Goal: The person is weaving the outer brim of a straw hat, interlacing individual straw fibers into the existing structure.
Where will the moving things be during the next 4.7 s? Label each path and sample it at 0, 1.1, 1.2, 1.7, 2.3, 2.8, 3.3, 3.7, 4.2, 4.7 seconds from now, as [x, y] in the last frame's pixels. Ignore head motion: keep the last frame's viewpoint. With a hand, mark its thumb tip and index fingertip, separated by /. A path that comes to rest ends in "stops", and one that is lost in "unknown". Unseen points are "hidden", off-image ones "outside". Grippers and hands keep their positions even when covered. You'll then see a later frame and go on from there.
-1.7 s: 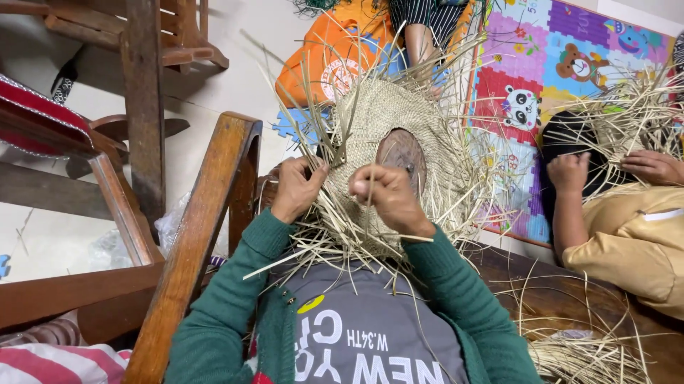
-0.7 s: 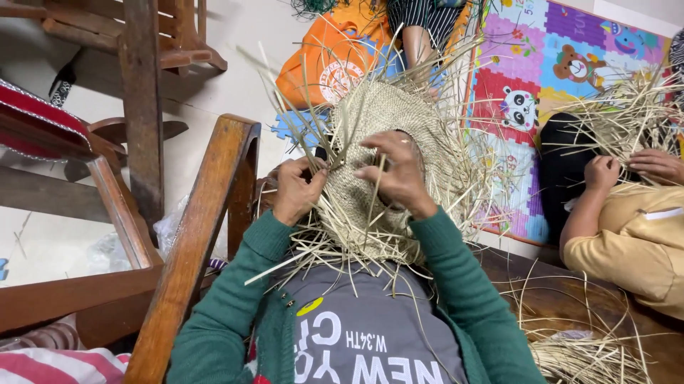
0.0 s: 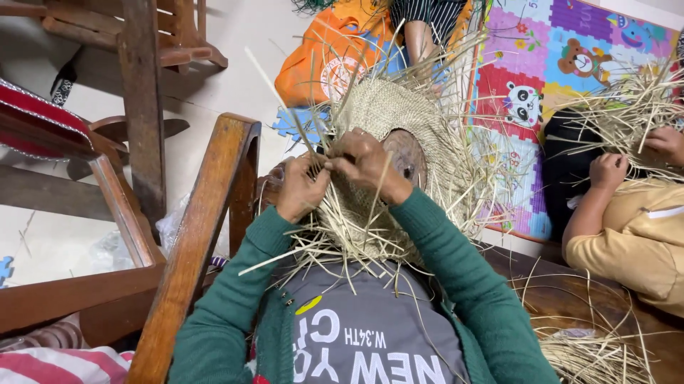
partly woven straw hat: [393, 171] [387, 180] [387, 181] [386, 184] [386, 188] [386, 188] [387, 188] [385, 190] [385, 186] [384, 183]
left hand: [324, 171]/[328, 169] [319, 184]/[318, 192] [320, 182]/[315, 196] [320, 188]/[323, 193] [323, 202]/[325, 198] [327, 193]/[329, 190] [319, 189]/[319, 188] [329, 195]/[323, 199] [327, 189]/[328, 188] [283, 158]/[284, 170]
right hand: [326, 163]/[331, 160] [323, 176]/[328, 175] [324, 186]/[328, 185] [329, 177]/[331, 178] [322, 182]/[323, 179] [333, 191]/[332, 194] [331, 168]/[331, 170] [336, 192]/[340, 195] [345, 169]/[339, 170] [345, 240]/[325, 259]

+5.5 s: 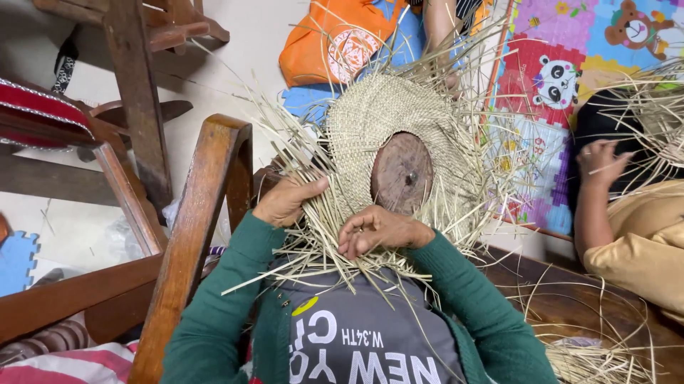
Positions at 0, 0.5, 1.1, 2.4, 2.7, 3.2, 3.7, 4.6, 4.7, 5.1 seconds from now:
left hand: [324, 179]/[326, 172] [327, 188]/[330, 179] [345, 182]/[336, 173] [334, 180]/[317, 190] [324, 179]/[316, 182] [322, 178]/[325, 178] [328, 184]/[322, 179] [328, 178]/[327, 174] [329, 178]/[326, 177] [331, 185]/[333, 186]
right hand: [360, 246]/[342, 241] [346, 182]/[346, 167] [342, 171]/[334, 170] [351, 181]/[355, 176] [342, 190]/[345, 180] [328, 156]/[326, 154] [328, 176]/[329, 168] [333, 172]/[332, 168] [338, 176]/[333, 176] [333, 184]/[323, 171]

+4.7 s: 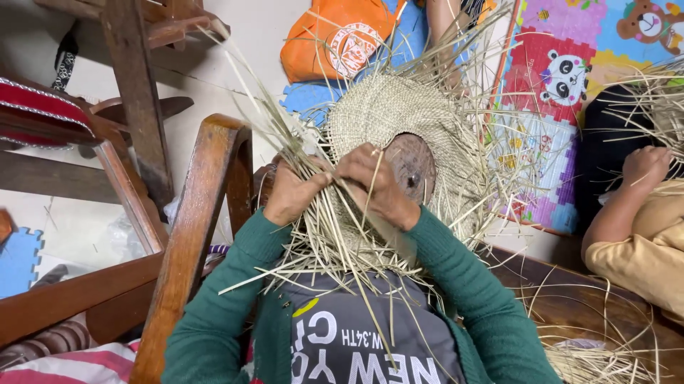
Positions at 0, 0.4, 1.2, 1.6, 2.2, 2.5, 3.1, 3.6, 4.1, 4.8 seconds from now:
left hand: [331, 176]/[328, 175] [333, 184]/[335, 185] [331, 176]/[332, 176] [340, 165]/[334, 179] [334, 174]/[315, 177] [310, 184]/[304, 196] [301, 189]/[304, 195] [299, 190]/[308, 194] [305, 192]/[307, 196] [305, 187]/[306, 188]
right hand: [340, 175]/[335, 175] [335, 184]/[325, 170] [336, 170]/[334, 176] [345, 167]/[344, 161] [342, 217]/[336, 218] [340, 223]/[336, 220] [335, 192]/[319, 175] [309, 200]/[300, 180] [308, 190]/[307, 189] [313, 187]/[304, 172]

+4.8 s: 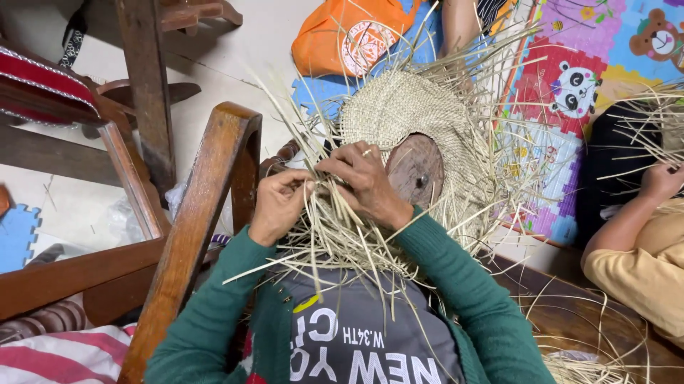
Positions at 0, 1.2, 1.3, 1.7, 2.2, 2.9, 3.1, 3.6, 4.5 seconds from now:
right hand: [323, 184]/[314, 169] [319, 182]/[325, 177] [321, 201]/[320, 186] [327, 181]/[324, 180] [329, 161]/[327, 160] [324, 177]/[326, 176] [322, 178]/[322, 172] [330, 195]/[322, 200] [324, 171]/[327, 170]

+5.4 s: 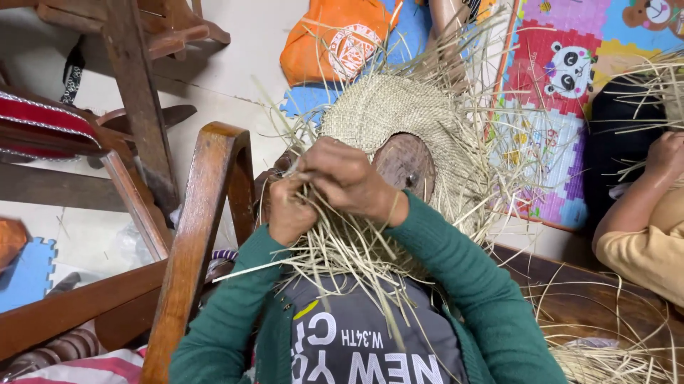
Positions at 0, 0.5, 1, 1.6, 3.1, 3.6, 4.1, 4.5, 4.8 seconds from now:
left hand: [319, 187]/[320, 185] [325, 184]/[316, 193] [293, 161]/[299, 163] [320, 192]/[331, 185] [320, 196]/[320, 183] [320, 196]/[317, 182] [330, 175]/[324, 181] [334, 176]/[331, 172] [329, 179]/[323, 183]
right hand: [304, 171]/[295, 169] [343, 217]/[325, 201] [335, 249]/[314, 269] [330, 253]/[319, 261] [332, 156]/[337, 161] [355, 186]/[342, 200] [339, 176]/[328, 172] [332, 169]/[325, 167] [344, 193]/[343, 199]

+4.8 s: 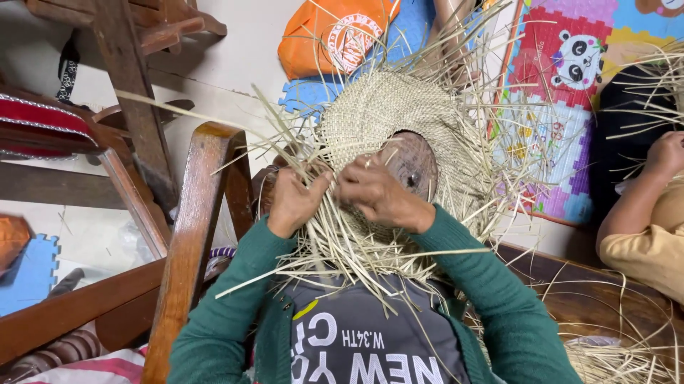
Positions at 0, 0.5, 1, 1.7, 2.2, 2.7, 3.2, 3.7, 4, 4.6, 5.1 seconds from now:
left hand: [325, 178]/[320, 181] [334, 176]/[330, 167] [336, 174]/[328, 162] [340, 176]/[332, 166] [338, 179]/[339, 158] [337, 167]/[329, 163] [324, 181]/[317, 177] [313, 192]/[301, 203] [305, 182]/[297, 209] [314, 185]/[304, 198] [298, 189]/[301, 189]
right hand: [341, 191]/[340, 198] [335, 165]/[326, 157] [342, 128]/[337, 133] [335, 169]/[336, 163] [344, 153]/[343, 160] [348, 162]/[345, 164] [293, 245]/[276, 247] [361, 188]/[360, 173] [335, 174]/[328, 169] [279, 229]/[266, 238] [340, 198]/[334, 183]

